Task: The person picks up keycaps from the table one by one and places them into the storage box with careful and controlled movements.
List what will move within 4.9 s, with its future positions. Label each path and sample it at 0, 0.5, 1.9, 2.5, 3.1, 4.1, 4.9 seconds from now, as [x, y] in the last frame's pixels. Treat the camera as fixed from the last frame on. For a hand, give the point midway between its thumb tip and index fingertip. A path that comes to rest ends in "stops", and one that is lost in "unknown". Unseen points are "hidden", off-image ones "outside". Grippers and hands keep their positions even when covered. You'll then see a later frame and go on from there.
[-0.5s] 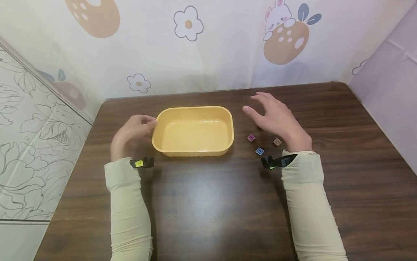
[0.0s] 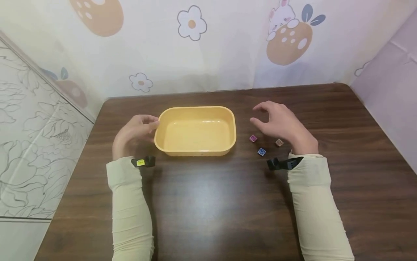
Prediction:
pink keycap: [253, 138] [253, 138] [253, 138] [255, 136] [255, 136] [257, 135] [254, 127]
right hand: [260, 115] [260, 132] [263, 140] [264, 139] [263, 140] [264, 137] [262, 130]

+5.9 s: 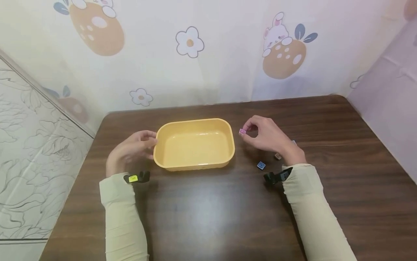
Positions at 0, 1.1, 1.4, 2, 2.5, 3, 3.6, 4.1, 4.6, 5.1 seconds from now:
pink keycap: [242, 132] [218, 128] [216, 129] [209, 135] [206, 138] [205, 140] [203, 142] [201, 144] [203, 150] [203, 150]
right hand: [250, 134] [225, 129] [223, 131] [216, 137] [213, 140] [213, 142] [211, 143] [209, 145] [211, 142] [220, 136]

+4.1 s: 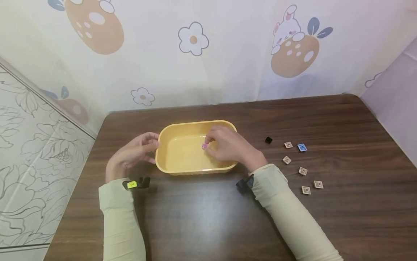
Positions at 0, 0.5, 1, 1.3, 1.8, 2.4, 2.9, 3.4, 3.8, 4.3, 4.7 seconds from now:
right hand: [213, 148] [216, 145] [225, 139] [228, 137] [238, 132] [247, 131] [256, 132] [268, 131] [273, 134] [275, 137] [275, 140]

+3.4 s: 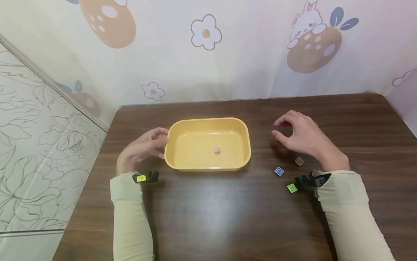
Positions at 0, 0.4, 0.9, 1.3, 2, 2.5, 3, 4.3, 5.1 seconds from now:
right hand: [281, 130] [286, 133] [288, 136] [288, 139] [289, 141] [289, 142] [289, 142] [289, 139] [288, 138]

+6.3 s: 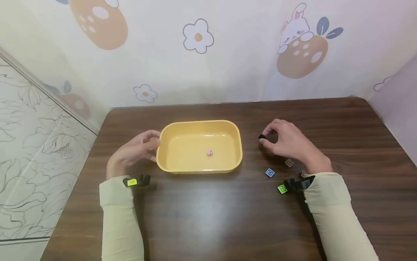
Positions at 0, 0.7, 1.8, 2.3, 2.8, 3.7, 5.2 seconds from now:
black keycap: [262, 137] [257, 136] [246, 132] [245, 132] [240, 132] [233, 132] [216, 137]
right hand: [270, 139] [266, 138] [254, 134] [253, 134] [248, 134] [241, 134] [223, 140]

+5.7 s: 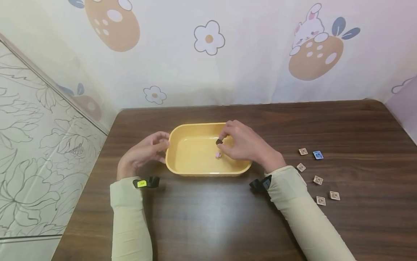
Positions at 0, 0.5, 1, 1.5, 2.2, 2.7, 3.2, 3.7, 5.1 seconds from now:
black keycap: [219, 142] [216, 144] [216, 145] [215, 150] stops
right hand: [227, 145] [224, 148] [224, 149] [224, 146] [225, 145] [232, 142] [239, 139] [253, 137] [315, 142]

